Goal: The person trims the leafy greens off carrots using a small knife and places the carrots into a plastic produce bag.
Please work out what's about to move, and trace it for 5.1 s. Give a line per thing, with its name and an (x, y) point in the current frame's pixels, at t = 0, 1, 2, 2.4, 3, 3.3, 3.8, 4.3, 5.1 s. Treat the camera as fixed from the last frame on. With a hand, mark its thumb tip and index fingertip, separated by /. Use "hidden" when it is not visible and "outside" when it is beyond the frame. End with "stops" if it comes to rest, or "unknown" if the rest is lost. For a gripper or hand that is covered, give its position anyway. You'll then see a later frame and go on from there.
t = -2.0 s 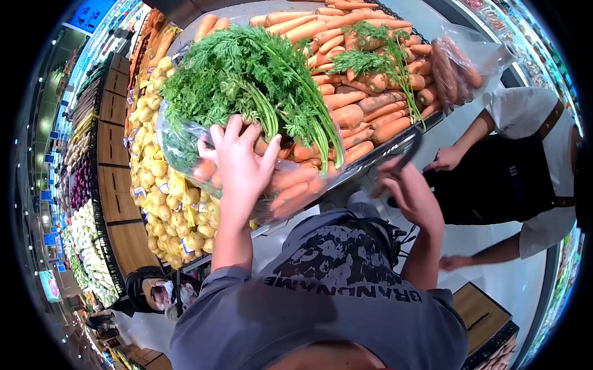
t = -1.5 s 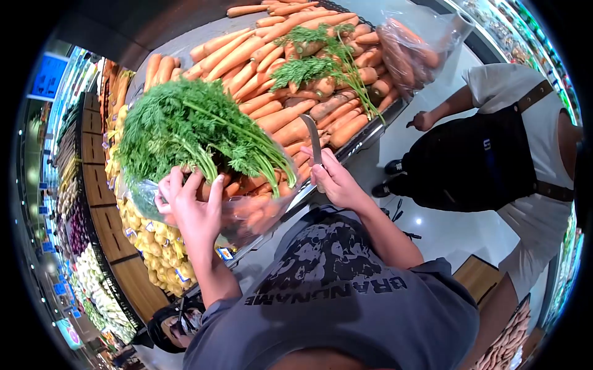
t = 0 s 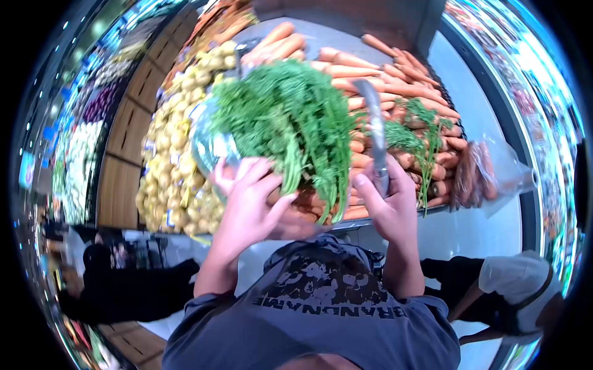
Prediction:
small curved knife: (376, 129) (351, 150) (435, 199) (495, 265) (455, 274) (419, 222) (426, 186) (424, 191) (414, 191)
thick carrot: (275, 190) (344, 191) (396, 218) (461, 260) (423, 246) (390, 217) (403, 191) (411, 195) (398, 190)
bunch of carrot greens: (289, 153) (321, 139) (316, 163) (353, 161) (452, 183) (410, 160) (430, 149) (430, 154) (419, 153)
left hand: (293, 199)/(282, 185) (350, 177)/(346, 162) (340, 202)/(368, 175) (359, 205)/(356, 207) (410, 240)/(423, 230) (407, 207)/(403, 195) (424, 192)/(411, 174) (427, 200)/(414, 180) (406, 200)/(399, 175)
right hand: (355, 178)/(361, 171) (325, 176)/(342, 173) (408, 243)/(433, 231) (463, 282)/(482, 272) (408, 261)/(427, 269) (386, 232)/(394, 229) (429, 206)/(437, 205) (432, 206)/(441, 204) (418, 202)/(425, 201)

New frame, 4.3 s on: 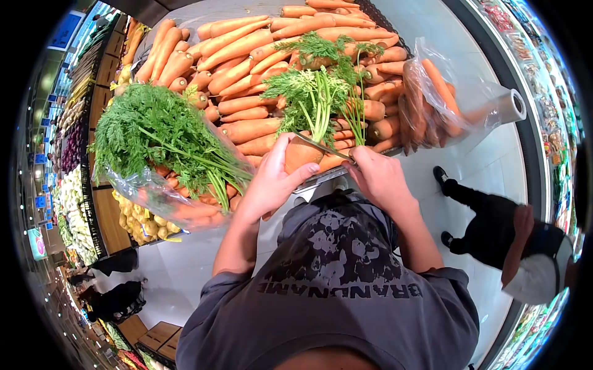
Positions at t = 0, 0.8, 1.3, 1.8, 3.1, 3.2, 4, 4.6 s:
small curved knife: (327, 150) (319, 151) (324, 132) (378, 117) (358, 95) (363, 91) (426, 63) outside
thick carrot: (296, 165) (286, 160) (290, 158) (303, 146) (278, 171) (278, 170) (268, 88) (222, 8)
bunch of carrot greens: (313, 104) (309, 103) (332, 101) (356, 119) (337, 133) (343, 124) (343, 93) (343, 93)
left hand: (319, 167)/(305, 142) (303, 168)/(286, 140) (306, 174)/(296, 135) (319, 158)/(302, 131) (298, 180)/(278, 157) (297, 180)/(277, 156) (254, 72)/(243, 66) (204, 52)/(157, 32)
right hand: (344, 167)/(357, 162) (328, 164)/(338, 161) (325, 145)/(336, 140) (368, 132)/(373, 128) (375, 119)/(371, 102) (381, 113)/(379, 99) (401, 76)/(414, 66) (234, 27)/(243, 6)

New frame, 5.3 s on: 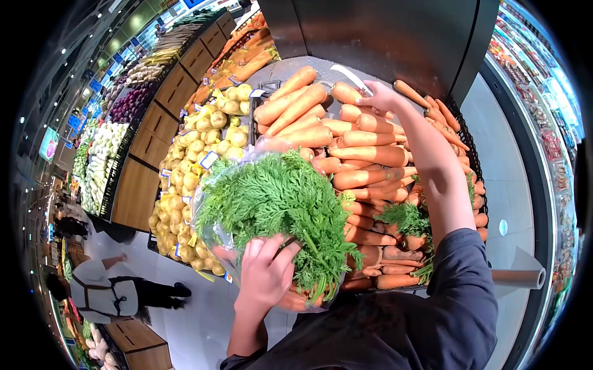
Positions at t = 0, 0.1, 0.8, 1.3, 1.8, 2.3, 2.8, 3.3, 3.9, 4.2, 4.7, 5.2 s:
small curved knife: (355, 80) (351, 85) (358, 82) (373, 165) (349, 262) (330, 278) (338, 282) (400, 294) (427, 308) (440, 297) (514, 330) (509, 344)
thick carrot: (352, 95) (349, 97) (345, 99) (337, 132) hidden hidden hidden hidden hidden hidden hidden hidden
thick carrot: hidden hidden hidden hidden hidden (294, 314) (294, 313) (317, 319) (328, 345) (366, 348) (398, 359) (498, 330)
bunch of carrot greens: hidden hidden hidden hidden (322, 252) (322, 252) (330, 252) (353, 237) (360, 247) (358, 234) (404, 217) (500, 178)
left hand: (290, 259)/(295, 245) (291, 262)/(298, 247) (289, 250)/(290, 234) (271, 237)/(275, 215) (305, 305)/(303, 301) (287, 321)/(288, 318) (287, 307)/(291, 299) (292, 302)/(291, 293) (296, 313)/(296, 302) (296, 308)/(297, 301) (300, 309)/(305, 303) (302, 304)/(309, 299)
right hand: (357, 102)/(358, 92) (358, 104)/(358, 96) (358, 101)/(362, 98) (360, 203)/(357, 188) (336, 291)/(338, 283) (310, 301)/(322, 293) (311, 300)/(317, 296) (354, 307)/(365, 292) (380, 322)/(389, 305) (404, 320)/(412, 303) (457, 340)/(474, 316) unknown

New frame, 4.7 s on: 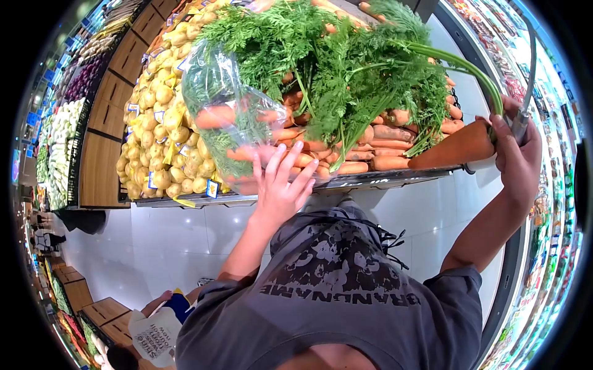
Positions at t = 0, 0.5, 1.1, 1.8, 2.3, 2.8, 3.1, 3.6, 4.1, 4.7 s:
small curved knife: (530, 85) (537, 136) (535, 180) (459, 153) (439, 158) (428, 146) (427, 145) (424, 144) (434, 147) (457, 137)
thick carrot: (458, 148) (516, 160) (468, 178) (425, 162) (430, 158) (424, 148) (423, 147) (419, 145) (429, 154) (430, 143)
bunch of carrot greens: (398, 44) (465, 41) (539, 117) (436, 89) (430, 92) (423, 84) (423, 84) (421, 82) (424, 89) (424, 89)
left hand: (309, 181)/(316, 162) (310, 176)/(319, 161) (358, 192)/(372, 177) (429, 178)/(423, 143) (436, 173)/(427, 142) (429, 161)/(421, 132) (429, 159)/(421, 132) (425, 158)/(416, 134) (430, 172)/(431, 140) (423, 162)/(433, 127)
right hand: (495, 117)/(494, 100) (577, 171)/(577, 157) (515, 171)/(516, 167) (450, 170)/(453, 168) (447, 175)/(453, 174) (438, 166)/(446, 167) (437, 163)/(445, 165) (432, 160)/(438, 160) (434, 152)/(437, 156) (437, 156)/(441, 137)

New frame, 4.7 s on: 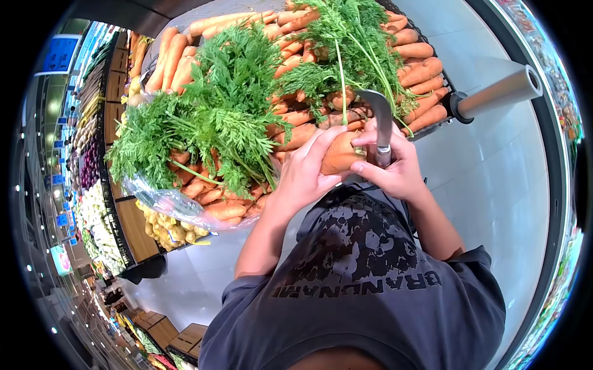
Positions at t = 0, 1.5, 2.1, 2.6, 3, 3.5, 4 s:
small curved knife: (384, 125) outside outside outside outside (438, 151) hidden
thick carrot: (339, 155) outside (287, 5) (288, 4) hidden hidden hidden
clear plastic bag of leafy carrots: (193, 162) (187, 166) (195, 171) (196, 166) (202, 170) (198, 165) (198, 172)
left hand: (351, 172)/(343, 126) (221, 180)/(210, 177) (220, 183)/(181, 180) (207, 205)/(184, 179) (195, 200)/(188, 186) (199, 197)/(191, 185) (200, 198)/(194, 184)
right hand: (353, 171)/(352, 141) outside (296, 12)/outside outside (278, 3)/outside (418, 162)/(417, 156) (392, 208)/(392, 211)

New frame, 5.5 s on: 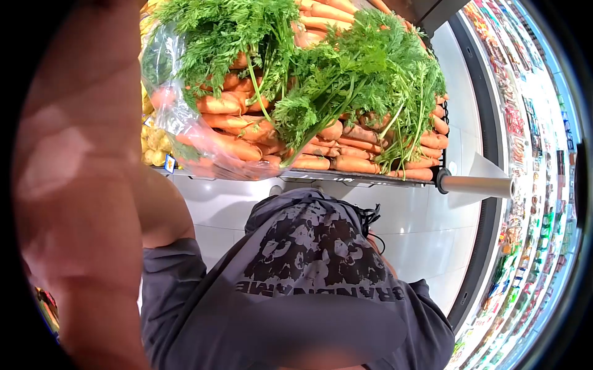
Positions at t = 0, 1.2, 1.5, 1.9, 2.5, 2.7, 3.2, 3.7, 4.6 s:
small curved knife: hidden (421, 174) (378, 155) (326, 114) (294, 88) (308, 84) (307, 92) (313, 113) (293, 132)
long carrot with leafy top: (221, 105) (227, 88) (167, 81) (112, 139) (290, 143) (304, 141) (302, 149) (312, 161) (308, 179)
clear plastic bag of leafy carrots: (225, 102) (225, 102) (225, 102) (225, 102) (225, 102) (225, 102) (218, 89) (220, 88) (234, 75)
right hand: (363, 227)/(362, 229) (408, 169)/(405, 163) (358, 170)/(351, 160) (308, 155)/(287, 144) (287, 131)/(287, 137) (297, 134)/(287, 134) (301, 147)/(283, 129) (310, 173)/(303, 143) (297, 178)/(283, 169)

